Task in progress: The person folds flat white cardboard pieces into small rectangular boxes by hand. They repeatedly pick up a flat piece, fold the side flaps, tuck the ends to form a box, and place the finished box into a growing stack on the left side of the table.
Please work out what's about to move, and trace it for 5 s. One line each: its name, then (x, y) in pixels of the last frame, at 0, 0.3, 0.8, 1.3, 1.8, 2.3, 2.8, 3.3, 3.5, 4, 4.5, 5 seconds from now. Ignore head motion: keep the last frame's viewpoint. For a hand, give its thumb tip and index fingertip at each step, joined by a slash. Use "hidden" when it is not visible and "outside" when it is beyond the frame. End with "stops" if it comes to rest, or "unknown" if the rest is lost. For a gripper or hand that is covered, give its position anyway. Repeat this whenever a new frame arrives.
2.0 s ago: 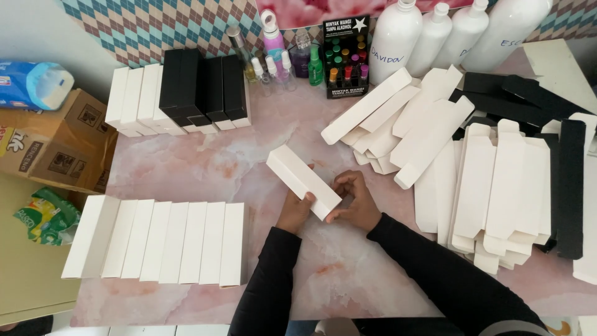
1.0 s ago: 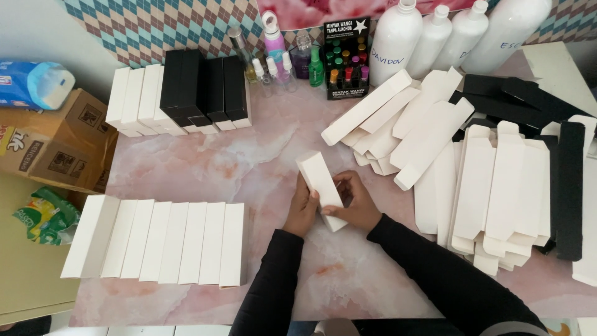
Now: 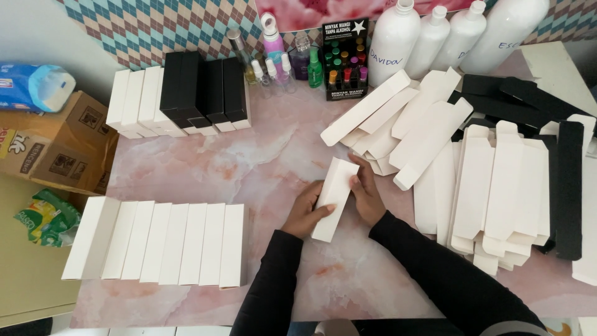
folded white cardboard box: (335, 199) (328, 193) (332, 194) (339, 190) (338, 183) (340, 189) (331, 184) (341, 197) (339, 196) (335, 191) (338, 196) (307, 175)
left hand: (332, 202)/(336, 179) (312, 185)/(319, 168) (326, 198)/(331, 173) (322, 188)/(333, 177) (325, 192)/(328, 171) (334, 208)/(336, 187) (322, 189)/(325, 169) (333, 213)/(337, 198) (334, 206)/(336, 194) (334, 211)/(337, 183) (337, 211)/(338, 192) (306, 175)/(288, 157)
right hand: (361, 176)/(356, 156) (329, 209)/(353, 151) (356, 173)/(354, 157) (342, 186)/(366, 147) (361, 167)/(368, 148) (349, 181)/(366, 155) (336, 189)/(360, 150) (368, 170)/(365, 164) (369, 168)/(362, 160) (333, 197)/(360, 151) (364, 170)/(361, 165) (321, 213)/(320, 187)

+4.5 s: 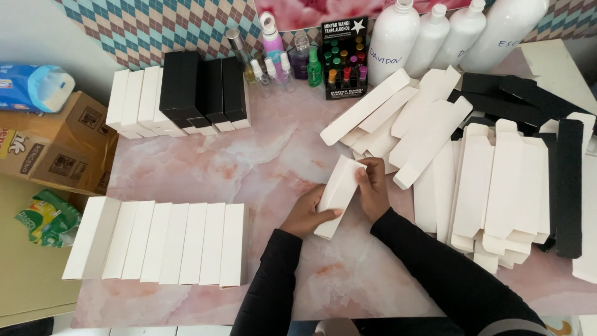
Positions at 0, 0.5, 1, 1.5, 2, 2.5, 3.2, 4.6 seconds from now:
folded white cardboard box: (339, 196) (307, 175) (308, 175) (304, 174) (327, 185) (341, 204) (325, 192) (335, 202)
left hand: (337, 210)/(338, 192) (306, 175)/(288, 156) (309, 177)/(291, 154) (303, 173)/(287, 156) (329, 192)/(315, 159) (344, 214)/(340, 177) (318, 184)/(322, 167) (326, 186)/(337, 184)
right hand: (364, 169)/(361, 164) (321, 212)/(320, 187) (323, 210)/(323, 193) (322, 206)/(317, 191) (340, 183)/(342, 161) (349, 173)/(356, 168) (327, 209)/(354, 148) (356, 172)/(357, 164)

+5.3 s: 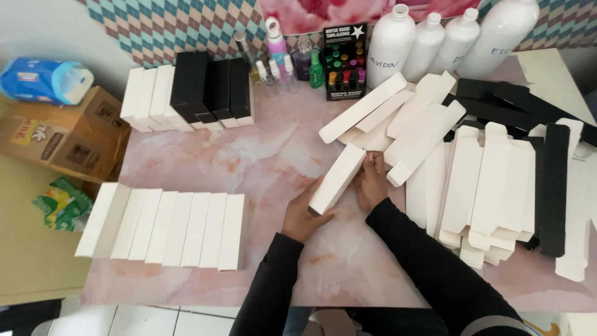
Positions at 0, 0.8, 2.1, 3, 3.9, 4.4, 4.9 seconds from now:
folded white cardboard box: (338, 179) (310, 219) (122, 218) (121, 224) stops
left hand: (336, 213)/(320, 175) (305, 258)/(290, 226) (112, 242)/(98, 237) (162, 228)/(135, 221) (361, 222)/(370, 192) (359, 220)/(369, 193) (438, 199)/(435, 155)
right hand: (372, 156)/(364, 159) (324, 192)/(322, 184) (138, 196)/(126, 191) (179, 211)/(167, 198) (359, 215)/(354, 198) (362, 213)/(356, 204) (436, 186)/(438, 165)

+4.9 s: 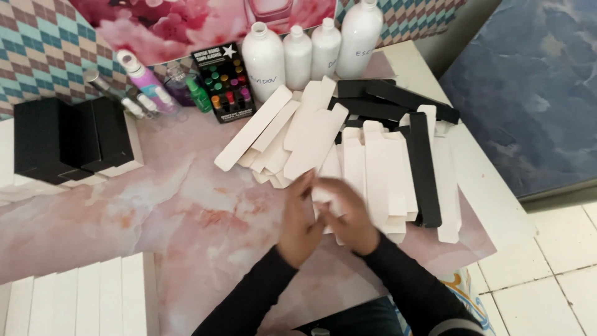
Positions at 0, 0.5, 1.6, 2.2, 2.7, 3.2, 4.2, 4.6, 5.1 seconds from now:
flat white cardboard box blank: (383, 179) (382, 184) (249, 225) stops
left hand: (325, 210)/(310, 172) (385, 209)/(377, 173) (235, 203)/(201, 176) (234, 204)/(237, 187) (234, 203)/(238, 189) (233, 202)/(237, 188) (223, 205)/(224, 185) (223, 206)/(224, 186) (220, 208)/(224, 188)
right hand: (316, 203)/(314, 182) (382, 177)/(386, 163) (245, 219)/(244, 200) (253, 191)/(255, 190) (254, 205)/(259, 202) (277, 251)/(278, 251) (245, 221)/(247, 222) (256, 254)/(259, 257) (235, 229)/(237, 226)

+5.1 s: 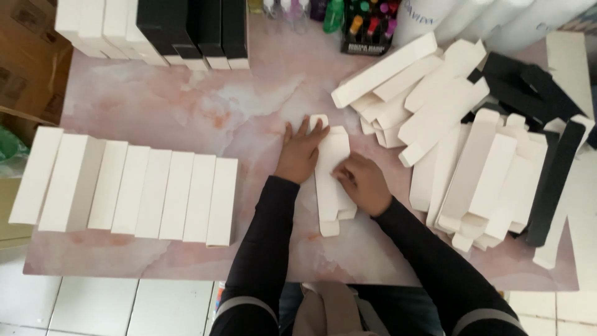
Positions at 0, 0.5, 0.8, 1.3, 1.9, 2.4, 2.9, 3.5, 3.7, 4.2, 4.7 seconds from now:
flat white cardboard box blank: (333, 175) (333, 176) (336, 178) (337, 179) (341, 182) (343, 188) stops
left hand: (316, 146)/(328, 126) (309, 146)/(318, 115) (314, 143)/(316, 117) (316, 141)/(318, 116) (348, 179)/(334, 149) (333, 183)/(320, 148) (332, 184)/(330, 159) (332, 183)/(330, 158) (332, 182)/(330, 158) (343, 190)/(331, 159) (344, 191)/(346, 169)
right hand: (334, 173)/(335, 170) (314, 148)/(316, 148) (316, 162)/(320, 163) (324, 230)/(326, 231) (357, 184)/(359, 173) (338, 199)/(340, 183) (338, 188)/(339, 181) (334, 169)/(339, 169) (337, 192)/(342, 195) (337, 226)/(343, 224) (350, 140)/(354, 142)

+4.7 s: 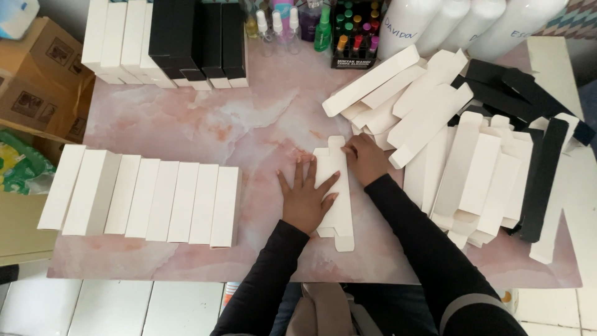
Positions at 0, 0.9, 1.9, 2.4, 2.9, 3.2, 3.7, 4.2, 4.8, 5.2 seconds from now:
left hand: (337, 193)/(338, 172) (337, 193)/(338, 171) (334, 194)/(332, 168) (338, 195)/(321, 165) (324, 184)/(321, 163) (334, 189)/(321, 164) (337, 193)/(334, 169) (336, 191)/(334, 168) (335, 192)/(331, 167) (323, 183)/(318, 164)
right hand: (344, 147)/(347, 148) (356, 239)/(359, 240) (345, 209)/(351, 194) (335, 158)/(338, 157) (332, 204)/(335, 203) (334, 227)/(337, 227) (351, 156)/(355, 156) (351, 194)/(357, 195) (351, 229)/(356, 230) (353, 199)/(360, 176)

